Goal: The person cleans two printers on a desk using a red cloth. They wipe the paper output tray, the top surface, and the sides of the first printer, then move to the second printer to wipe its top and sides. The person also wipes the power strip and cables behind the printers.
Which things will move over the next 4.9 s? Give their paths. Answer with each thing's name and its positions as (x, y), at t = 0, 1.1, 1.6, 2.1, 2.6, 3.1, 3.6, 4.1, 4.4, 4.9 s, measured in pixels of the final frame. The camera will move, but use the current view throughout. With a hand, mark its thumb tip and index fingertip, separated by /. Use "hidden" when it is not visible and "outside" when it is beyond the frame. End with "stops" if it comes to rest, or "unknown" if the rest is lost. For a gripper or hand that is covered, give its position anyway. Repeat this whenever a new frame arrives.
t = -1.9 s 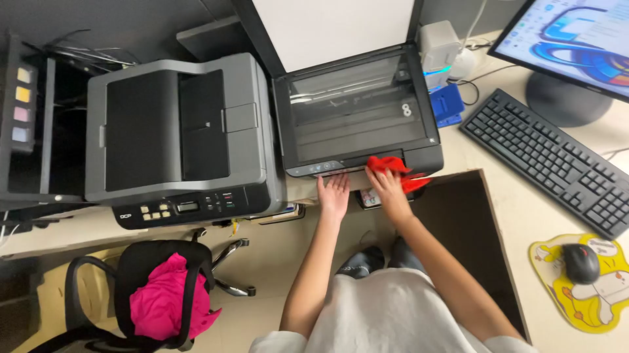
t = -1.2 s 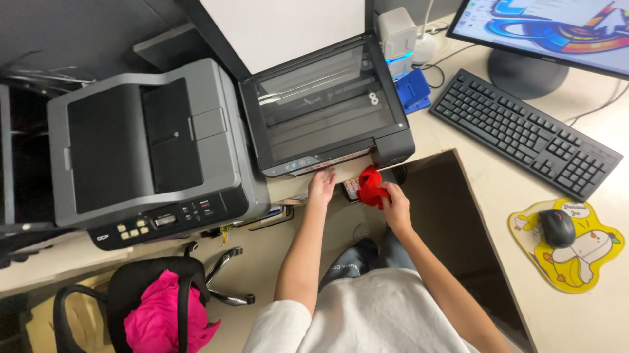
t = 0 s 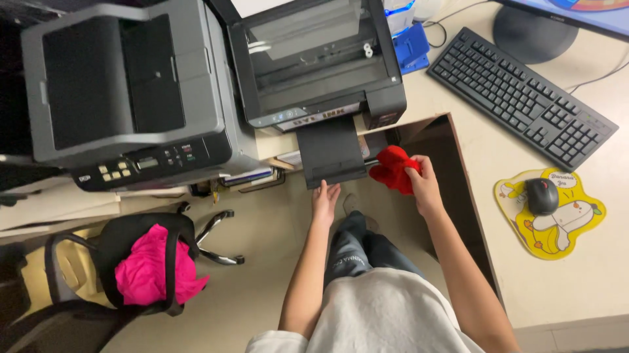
red cloth: (393, 169) (394, 164) (355, 145) (357, 134) (339, 141) (346, 141) (341, 144) (333, 157) (345, 145) (338, 146)
black printer output tray: (330, 152) (329, 149) (326, 159) (328, 164) (331, 166) (331, 169) (334, 173) (338, 171) (335, 174) (332, 175)
left hand: (323, 181)/(327, 182) (330, 180)/(330, 159) (344, 193)/(345, 191) (315, 182)/(301, 170) (312, 184)/(301, 170) (314, 188)/(304, 175) (318, 190)/(308, 178) (317, 188)/(312, 178) (316, 188)/(309, 178) (304, 188)/(313, 182)
right hand: (407, 166)/(409, 160) (403, 158)/(409, 150) (339, 163)/(341, 145) (325, 136)/(335, 117) (329, 162)/(312, 142) (313, 146)/(313, 133) (307, 151)/(304, 137) (311, 183)/(296, 168) (308, 145)/(308, 136) (299, 150)/(296, 135)

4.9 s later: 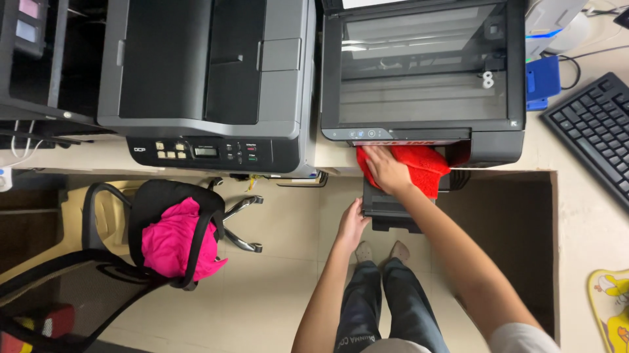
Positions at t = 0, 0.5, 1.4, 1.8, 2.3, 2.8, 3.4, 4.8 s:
red cloth: (411, 168) (422, 168) (412, 197) (411, 178) (424, 197) (457, 205) (391, 195) (450, 204)
black printer output tray: (391, 194) (394, 191) (396, 178) (400, 172) (396, 175) (393, 174) stops
left hand: (357, 200)/(367, 196) (367, 204)/(366, 194) (345, 203)/(368, 197) (348, 199)/(371, 193) (352, 198)/(368, 195) (380, 209)/(382, 201) (376, 210)/(379, 199) (379, 213)/(385, 207)
right hand: (366, 162)/(365, 144) (389, 155)/(397, 149) (374, 225)/(362, 206) (371, 183)/(367, 162) (402, 221)/(398, 211) (493, 197)/(473, 197) (394, 211)/(387, 199) (389, 197)/(382, 185)

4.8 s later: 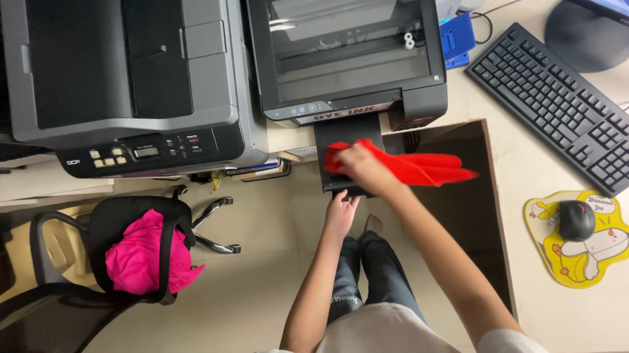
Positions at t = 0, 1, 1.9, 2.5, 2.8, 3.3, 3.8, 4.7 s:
red cloth: (403, 166) (376, 160) (346, 186) (363, 199) (378, 216) (363, 186) (367, 202) (348, 188)
left hand: (344, 190)/(348, 183) (341, 191)/(347, 183) (318, 189)/(339, 176) (316, 191)/(340, 178) (314, 194)/(335, 187) (325, 190)/(340, 179) (330, 195)/(340, 184) (321, 191)/(342, 184)
right hand: (347, 170)/(339, 159) (380, 166)/(377, 155) (352, 203)/(356, 183) (359, 191)/(365, 185) (327, 196)/(335, 194) (373, 182)/(376, 178) (367, 185)/(373, 180) (333, 199)/(325, 183)

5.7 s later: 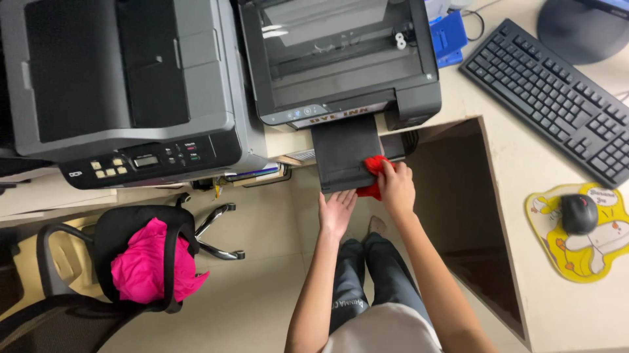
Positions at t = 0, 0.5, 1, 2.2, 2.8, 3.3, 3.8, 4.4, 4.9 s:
red cloth: (374, 176) (366, 182) (375, 179) (362, 157) (358, 157) (369, 180) (359, 200) (353, 91) outside
black printer output tray: (348, 154) (350, 148) (346, 150) (349, 135) (342, 124) hidden hidden hidden hidden
left hand: (318, 190)/(345, 182) (320, 190)/(345, 182) (322, 188)/(347, 178) (329, 149)/(340, 155) (320, 127)/(326, 121) (357, 190)/(356, 183) (347, 198)/(351, 180) (281, 84)/(292, 75) outside
right hand: (377, 175)/(380, 162) (332, 183)/(318, 165) (385, 177)/(384, 162) (378, 135)/(372, 132) (377, 146)/(371, 142) (374, 179)/(373, 156) (362, 227)/(365, 172) (382, 58)/(373, 44) outside

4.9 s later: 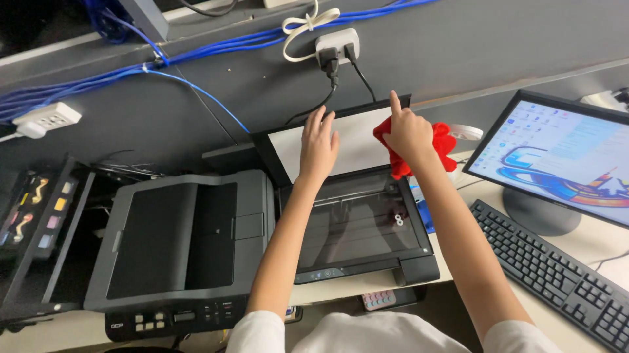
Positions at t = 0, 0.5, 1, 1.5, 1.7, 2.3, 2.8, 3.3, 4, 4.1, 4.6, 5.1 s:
red cloth: (418, 147) (429, 223) (418, 220) (402, 213) (398, 198) (394, 134) (388, 125) (382, 123) (385, 105) (388, 113) (394, 120) (395, 116)
black scanner lid with white underside: (334, 142) (348, 186) (355, 218) (352, 224) stops
thin black power cord: (366, 80) (366, 80) (366, 80) (366, 80) (366, 80) (366, 80) (379, 59) (382, 56) (373, 58) (378, 46) (378, 51) (373, 61)
left hand: (336, 132)/(331, 113) (344, 203)/(349, 196) (367, 265)/(369, 258) (374, 199)/(354, 170) (364, 184)/(366, 166) (357, 90)/(356, 80) (351, 62)/(345, 51) (355, 62)/(348, 49) (355, 63)/(346, 51) (356, 62)/(348, 50) (354, 64)/(347, 51) (358, 68)/(348, 52)
right hand: (387, 135)/(395, 91) (422, 206)/(421, 172) (418, 211)/(424, 183) (388, 194)/(377, 176) (398, 181)/(378, 150) (395, 63)/(389, 52) (362, 58)/(357, 42) (366, 62)/(360, 59) (378, 30)/(375, 21) (367, 26)/(365, 15) (362, 57)/(350, 34) (384, 52)/(369, 43)

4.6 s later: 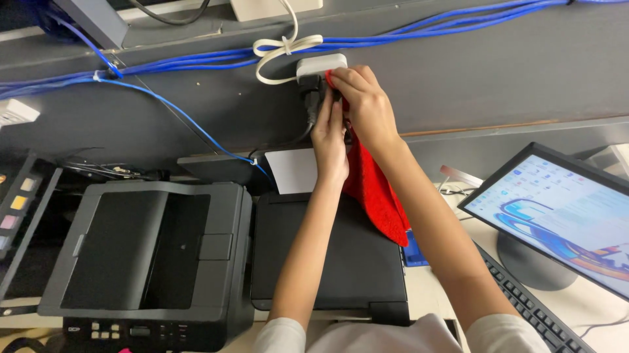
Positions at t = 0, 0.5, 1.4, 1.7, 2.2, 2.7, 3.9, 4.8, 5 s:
red cloth: (369, 176) (371, 170) (348, 177) (345, 182) (345, 184) (345, 186) (363, 193) (377, 202) (374, 202)
thin black power cord: (346, 122) (344, 123) hidden hidden hidden hidden (342, 125) (347, 141) (344, 142)
left hand: (337, 104)/(333, 86) (341, 108)/(334, 86) (321, 108)/(333, 90) (319, 108)/(332, 92) (321, 108)/(334, 94) (323, 102)/(337, 89) (339, 130)/(345, 111) (359, 166)/(361, 163) (355, 166)/(357, 164)
right hand: (343, 102)/(332, 76) (369, 98)/(354, 87) (335, 76)/(340, 70) (334, 80)/(336, 74) (329, 79)/(336, 76) (331, 85)/(341, 79) (349, 133)/(359, 134) (370, 186)/(377, 180) (375, 188)/(380, 183)

